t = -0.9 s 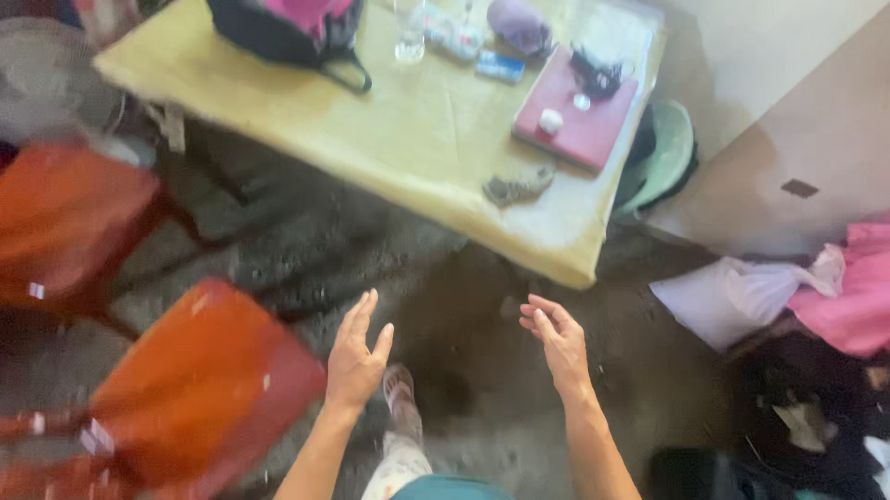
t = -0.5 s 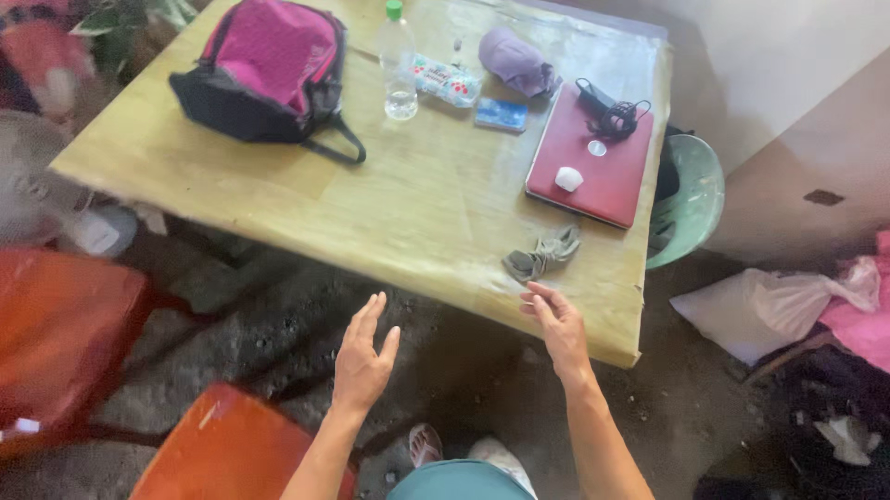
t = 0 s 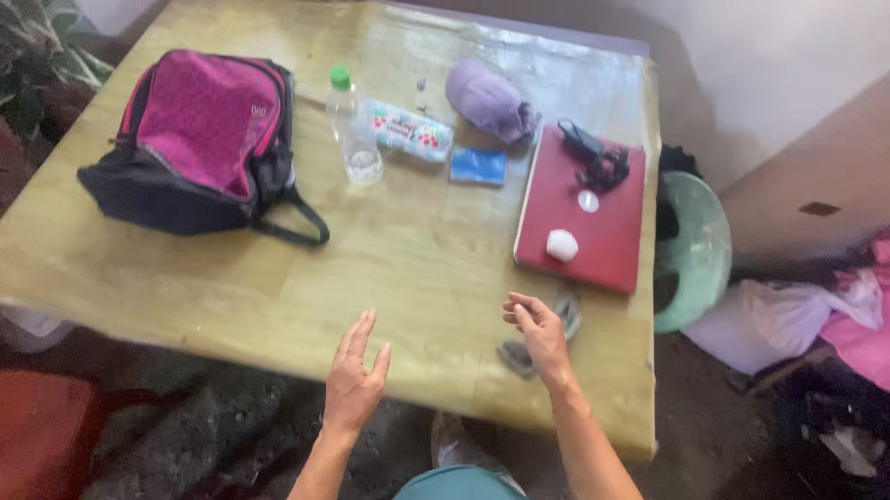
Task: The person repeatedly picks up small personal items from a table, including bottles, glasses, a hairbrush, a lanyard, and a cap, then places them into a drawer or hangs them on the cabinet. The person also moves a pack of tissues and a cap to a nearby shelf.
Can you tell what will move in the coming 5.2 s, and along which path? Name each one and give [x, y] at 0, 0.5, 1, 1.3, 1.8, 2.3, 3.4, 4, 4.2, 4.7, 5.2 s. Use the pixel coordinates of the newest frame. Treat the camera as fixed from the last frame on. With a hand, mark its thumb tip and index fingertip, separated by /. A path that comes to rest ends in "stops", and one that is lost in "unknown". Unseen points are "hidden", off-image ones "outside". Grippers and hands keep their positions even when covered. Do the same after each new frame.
lavender cap: [488, 100] [488, 100] [492, 79] [506, 158] [408, 224] [377, 231] outside outside outside outside outside
cherry-print tissue pack: [407, 132] [407, 132] [407, 132] [407, 132] [399, 124] [409, 162] outside outside outside outside outside
left hand: [388, 345]/[371, 307] [402, 252]/[388, 220] [418, 240]/[410, 209] [441, 190]/[427, 152] [389, 201]/[387, 205] [349, 210]/[353, 215] outside/[730, 493] outside outside outside outside
right hand: [518, 305]/[510, 294] [507, 168]/[510, 163] [523, 107]/[521, 93] [487, 129]/[475, 108] [421, 158]/[427, 151] [406, 189]/[434, 163] outside outside outside outside outside

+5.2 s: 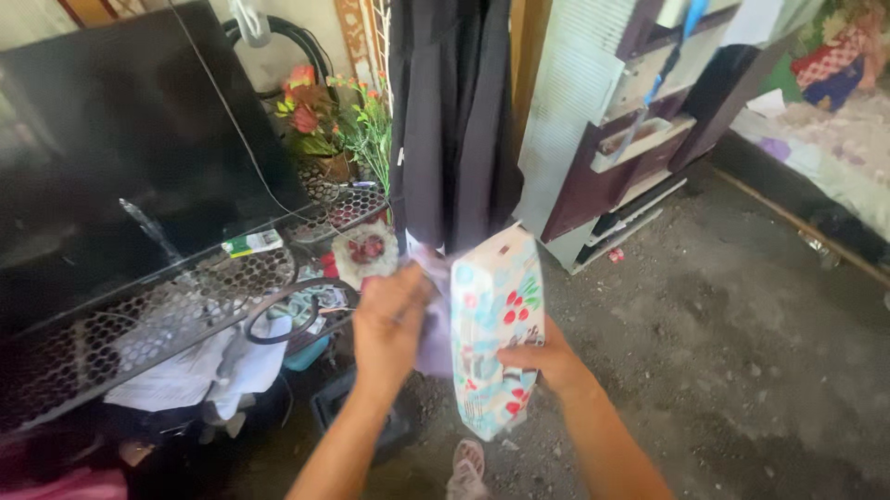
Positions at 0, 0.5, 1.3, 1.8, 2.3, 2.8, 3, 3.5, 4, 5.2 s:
lavender cap: [431, 319] [378, 132] [395, 56] [420, 58] [432, 73] [396, 87] [395, 94] [395, 94] hidden hidden
cherry-print tissue pack: [496, 331] [505, 125] [492, 48] outside outside [482, 45] [506, 114] [654, 257] [714, 277] [726, 80]
black jacket with white lettered band: [453, 125] [453, 125] outside outside outside outside [507, 37] [507, 37] [507, 37] hidden
left hand: [421, 294]/[422, 265] [378, 114]/[369, 90] [419, 28]/[419, 11] [448, 21]/[452, 14] [477, 46]/[472, 41] [421, 94]/[415, 83] [432, 121]/[429, 109] [650, 269]/[639, 252] [710, 294]/[702, 287] [747, 123]/[717, 110]
right hand: [510, 353]/[497, 305] [511, 160]/[510, 130] [496, 96]/[531, 36] [547, 41]/outside [524, 23]/outside [486, 86]/[493, 54] [509, 147]/[519, 120] [696, 260]/[676, 254] [726, 332]/[732, 318] [723, 120]/[718, 112]

